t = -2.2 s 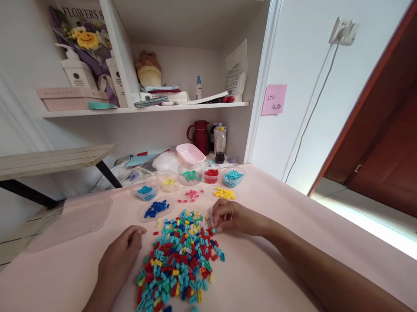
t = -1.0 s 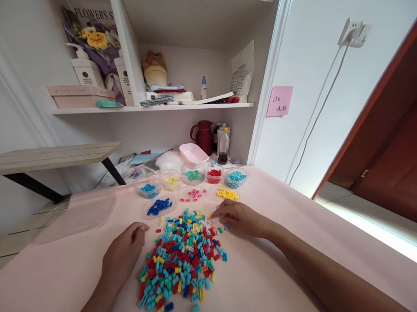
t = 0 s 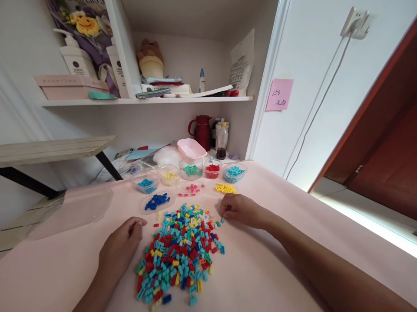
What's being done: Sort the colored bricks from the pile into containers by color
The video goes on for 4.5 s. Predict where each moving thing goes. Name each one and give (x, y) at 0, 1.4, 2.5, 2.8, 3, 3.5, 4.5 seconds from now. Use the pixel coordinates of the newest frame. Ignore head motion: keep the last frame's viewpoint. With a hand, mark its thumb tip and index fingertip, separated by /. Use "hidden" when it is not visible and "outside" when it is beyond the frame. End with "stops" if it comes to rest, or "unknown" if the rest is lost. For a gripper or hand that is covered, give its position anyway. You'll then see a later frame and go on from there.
turquoise brick: (222, 220) (233, 175) hidden hidden hidden hidden hidden
turquoise brick: hidden hidden hidden hidden hidden (215, 238) (224, 237)
right hand: (229, 216)/(225, 218) (235, 177)/(234, 177) (229, 247)/(222, 248) (228, 226)/(222, 227) (229, 225)/(221, 226) (224, 242)/(214, 245) (234, 239)/(228, 236)

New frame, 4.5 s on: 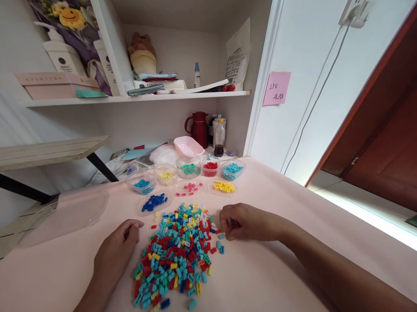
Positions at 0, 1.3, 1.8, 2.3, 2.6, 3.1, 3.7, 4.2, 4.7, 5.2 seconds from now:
turquoise brick: (221, 237) (221, 237) (221, 237) (225, 238) (225, 238) (226, 215) hidden hidden hidden hidden
sky-blue brick: (222, 250) (222, 250) (222, 250) (222, 250) (222, 250) (222, 250) (222, 250) (222, 250) (223, 250) (224, 266)
right hand: (233, 238)/(227, 236) (230, 239)/(216, 237) (233, 232)/(234, 236) (235, 244)/(225, 239) (232, 247)/(225, 238) (232, 217)/(225, 215) (233, 162)/(229, 161) (217, 221)/(213, 224) (231, 252)/(219, 248) (229, 243)/(220, 240)

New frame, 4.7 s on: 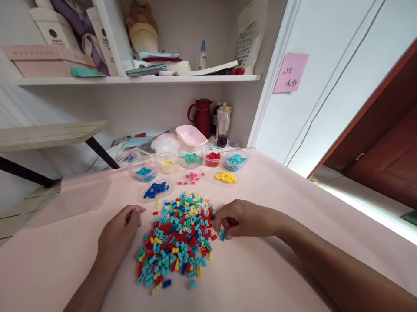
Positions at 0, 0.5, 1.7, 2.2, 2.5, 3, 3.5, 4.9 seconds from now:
turquoise brick: (221, 233) (219, 233) (219, 233) (227, 238) (226, 239) (224, 196) hidden hidden
sky-blue brick: (223, 237) (221, 251) stops
right hand: (231, 239)/(219, 235) (229, 231)/(220, 228) (241, 244)/(223, 244) (237, 241)/(225, 238) (234, 251)/(223, 242) (229, 202)/(223, 198) (241, 149)/(238, 147) (213, 208)/(202, 214)

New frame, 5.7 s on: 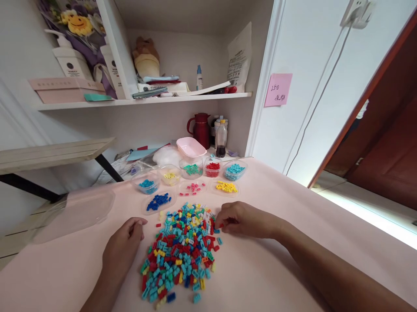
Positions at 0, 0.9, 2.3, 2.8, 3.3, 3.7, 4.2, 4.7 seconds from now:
sky-blue brick: (219, 241) (220, 237) (230, 234) (225, 233) (220, 241) (163, 191) hidden hidden
left hand: (141, 223)/(145, 224) (141, 223)/(145, 225) (141, 222)/(144, 225) (139, 224)/(145, 226) (139, 226)/(146, 226) (135, 228)/(144, 230) (132, 228)/(141, 229) (135, 225)/(143, 224)
right hand: (228, 230)/(217, 232) (230, 238)/(218, 239) (238, 238)/(228, 234) (233, 239)/(226, 233) (235, 240)/(228, 235) (180, 189)/(178, 188) (165, 172)/(161, 173) (212, 209)/(210, 211)

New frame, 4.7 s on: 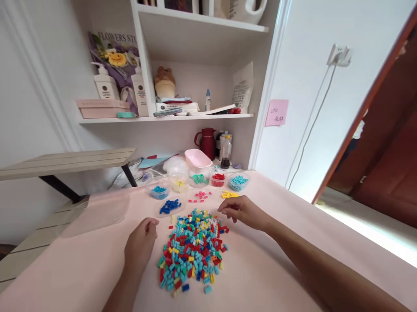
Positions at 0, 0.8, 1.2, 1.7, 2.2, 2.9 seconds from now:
turquoise brick: hidden (228, 245) (228, 246) (232, 198) hidden hidden
right hand: (222, 213)/(220, 215) (233, 255)/(226, 247) (232, 253)/(228, 248) (235, 203)/(232, 201) (244, 181)/(241, 182) (237, 216)/(235, 227)

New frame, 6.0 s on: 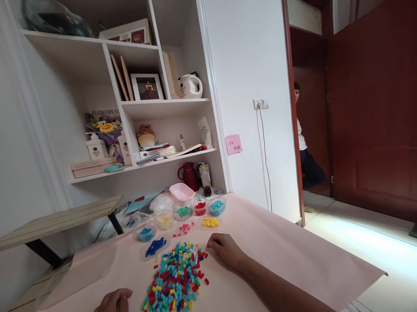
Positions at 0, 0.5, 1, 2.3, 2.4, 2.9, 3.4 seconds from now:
right hand: (213, 246)/(210, 251) (211, 243)/(207, 243) (198, 217)/(196, 220) (210, 252)/(201, 254) (211, 252)/(204, 256) (211, 252)/(204, 252) (211, 253)/(205, 252)

